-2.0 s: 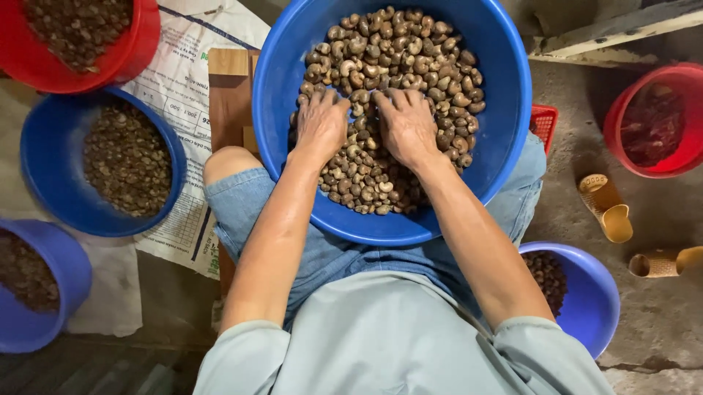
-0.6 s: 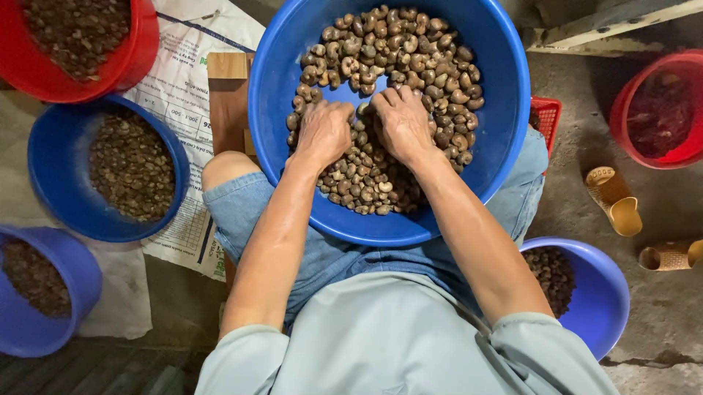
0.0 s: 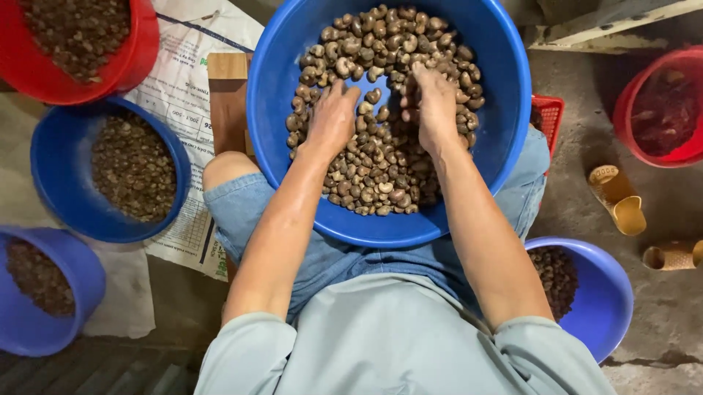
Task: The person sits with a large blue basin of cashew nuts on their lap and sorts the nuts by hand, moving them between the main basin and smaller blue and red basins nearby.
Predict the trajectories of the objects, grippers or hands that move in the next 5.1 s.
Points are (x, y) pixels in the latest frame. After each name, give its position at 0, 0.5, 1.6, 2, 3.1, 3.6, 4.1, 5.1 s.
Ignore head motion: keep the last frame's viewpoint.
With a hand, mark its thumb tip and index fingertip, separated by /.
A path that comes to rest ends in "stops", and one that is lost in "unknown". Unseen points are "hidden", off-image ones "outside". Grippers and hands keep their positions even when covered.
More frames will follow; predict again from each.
handful of cashew nuts: (411, 97) hidden (379, 112) (388, 99) hidden hidden hidden hidden
left hand: (346, 112)/(355, 101) (334, 115)/(339, 105) (343, 105)/(338, 99) (302, 70)/(313, 68) (338, 99)/(327, 91) (313, 84)/(317, 88) (326, 86)/(325, 70) (338, 106)/(330, 98)
right hand: (420, 66)/(412, 78) (392, 93)/(392, 87) (369, 87)/(372, 97) (398, 60)/(387, 87) (375, 100)/(371, 93) (353, 92)/(364, 123) (354, 104)/(359, 109) (353, 104)/(351, 98)

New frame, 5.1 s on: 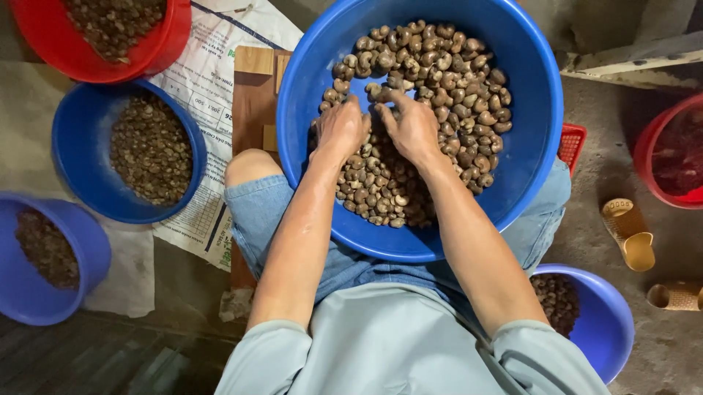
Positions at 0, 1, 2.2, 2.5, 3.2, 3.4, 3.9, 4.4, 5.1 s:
handful of cashew nuts: hidden hidden hidden (332, 107) (319, 115) (315, 117) (304, 124) (283, 126) (293, 126)
left hand: (367, 110)/(358, 101) (346, 72)/(348, 65) (366, 87)/(356, 97) (342, 72)/(345, 66) (339, 110)/(339, 103) (329, 111)/(324, 83) (298, 93)/(310, 92) (270, 93)/(282, 88) (282, 94)/(287, 87)
right hand: (382, 110)/(380, 104) (379, 119)/(376, 113) (383, 114)/(386, 94) (390, 108)/(393, 100) (451, 60)/(434, 82) (439, 69)/(426, 79) (393, 99)/(390, 91) (363, 102)/(376, 110) (346, 100)/(349, 108)

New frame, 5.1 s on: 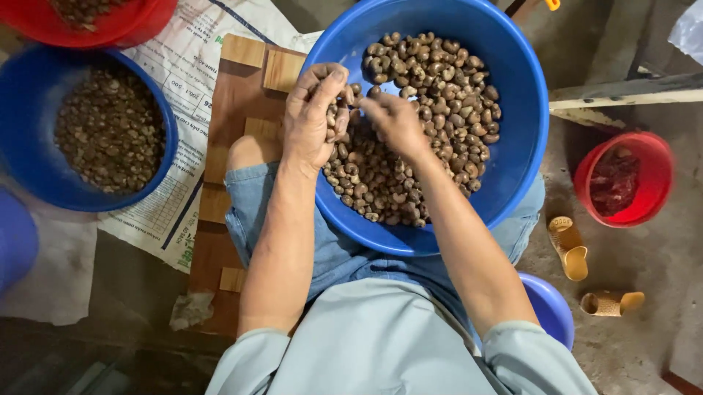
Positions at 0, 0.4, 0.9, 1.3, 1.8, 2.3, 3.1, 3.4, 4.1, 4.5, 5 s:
handful of cashew nuts: hidden hidden (399, 144) (384, 156) (443, 160) (552, 289) hidden hidden hidden hidden hidden
left hand: (336, 79)/(338, 74) (342, 80)/(344, 77) (356, 88)/(356, 86) (406, 147)/(404, 140) (391, 120)/(394, 113) (374, 124)/(373, 117) (357, 126)/(374, 115) (358, 135)/(376, 126) (366, 132)/(366, 122) (372, 117)/(377, 112) (366, 117)/(377, 103)
right hand: (368, 102)/(368, 110) (351, 121)/(363, 134) (394, 114)/(389, 120) (389, 123)/(375, 133) (472, 130)/(436, 132) (578, 290)/(561, 274) (553, 254)/(574, 247) (452, 172)/(464, 148) (407, 131)/(402, 120) (403, 132)/(409, 119) (468, 107)/(453, 112)

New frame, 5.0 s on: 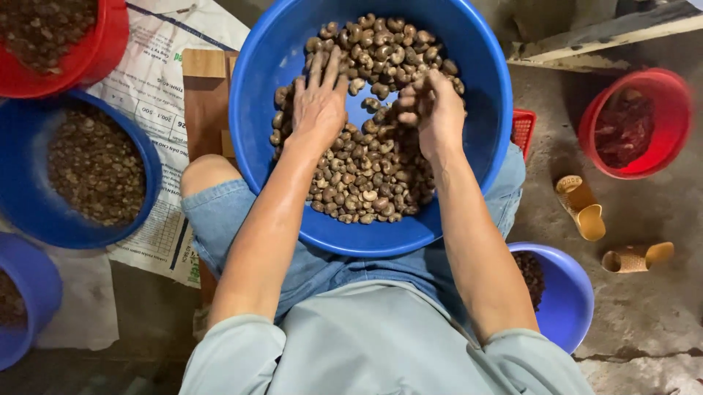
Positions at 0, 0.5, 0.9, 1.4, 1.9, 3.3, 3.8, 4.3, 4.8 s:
handful of cashew nuts: hidden hidden hidden hidden hidden hidden (448, 119) (440, 103) (436, 105)
left hand: (332, 98)/(342, 81) (291, 97)/(305, 76) (306, 102)/(324, 84) (328, 110)/(339, 95) (338, 108)/(354, 77) (373, 110)/(406, 84) (384, 92)/(378, 82) (383, 106)/(388, 105) (393, 109)/(400, 95)
right hand: (434, 74)/(420, 81) (376, 63)/(386, 98) (386, 95)/(390, 104) (382, 84)/(399, 102) (417, 84)/(408, 100) (404, 108)/(408, 111) (466, 89)/(451, 100) (438, 99)/(431, 104) (414, 111)/(415, 89)

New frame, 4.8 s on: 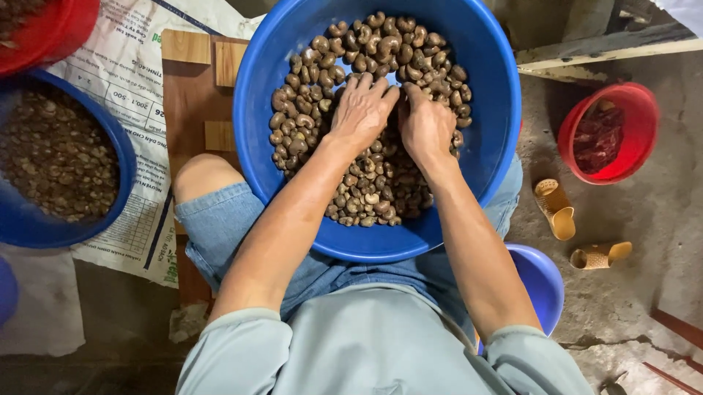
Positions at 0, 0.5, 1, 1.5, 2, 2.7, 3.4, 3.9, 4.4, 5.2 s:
left hand: (388, 103)/(394, 89) (362, 74)/(366, 23) (344, 45)/(349, 45) (349, 67)/(352, 60) (342, 78)/(353, 61) (358, 93)/(375, 85) (363, 108)/(378, 102) (367, 103)/(379, 99) (387, 97)/(379, 98) (373, 98)/(376, 93)
right hand: (410, 107)/(411, 84) (401, 120)/(403, 119) (446, 75)/(426, 89) (387, 101)/(386, 76) (386, 92)/(381, 61) (411, 134)/(411, 124) (419, 111)/(429, 92) (427, 101)/(430, 95) (404, 112)/(406, 100) (383, 114)/(388, 102)

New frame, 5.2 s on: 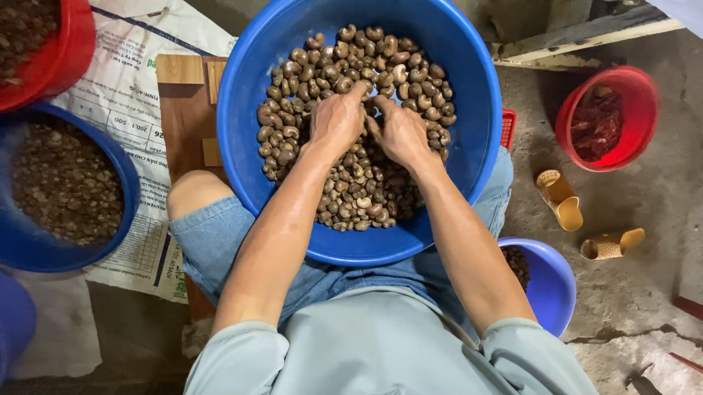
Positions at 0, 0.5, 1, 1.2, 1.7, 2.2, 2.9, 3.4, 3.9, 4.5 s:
left hand: (358, 107)/(361, 102) (362, 118)/(362, 110) (366, 125)/(365, 116) (365, 123)/(366, 112) (357, 122)/(362, 119) (367, 128)/(361, 130) (339, 73)/(340, 76) (340, 98)/(350, 93) (343, 89)/(350, 84) (352, 96)/(360, 90)
right hand: (369, 121)/(375, 109) (448, 81)/(426, 85) (388, 106)/(391, 80) (388, 104)/(381, 83) (386, 90)/(378, 63) (383, 91)/(383, 61) (370, 149)/(362, 126) (381, 139)/(373, 117) (380, 111)/(379, 99) (381, 104)/(378, 87)

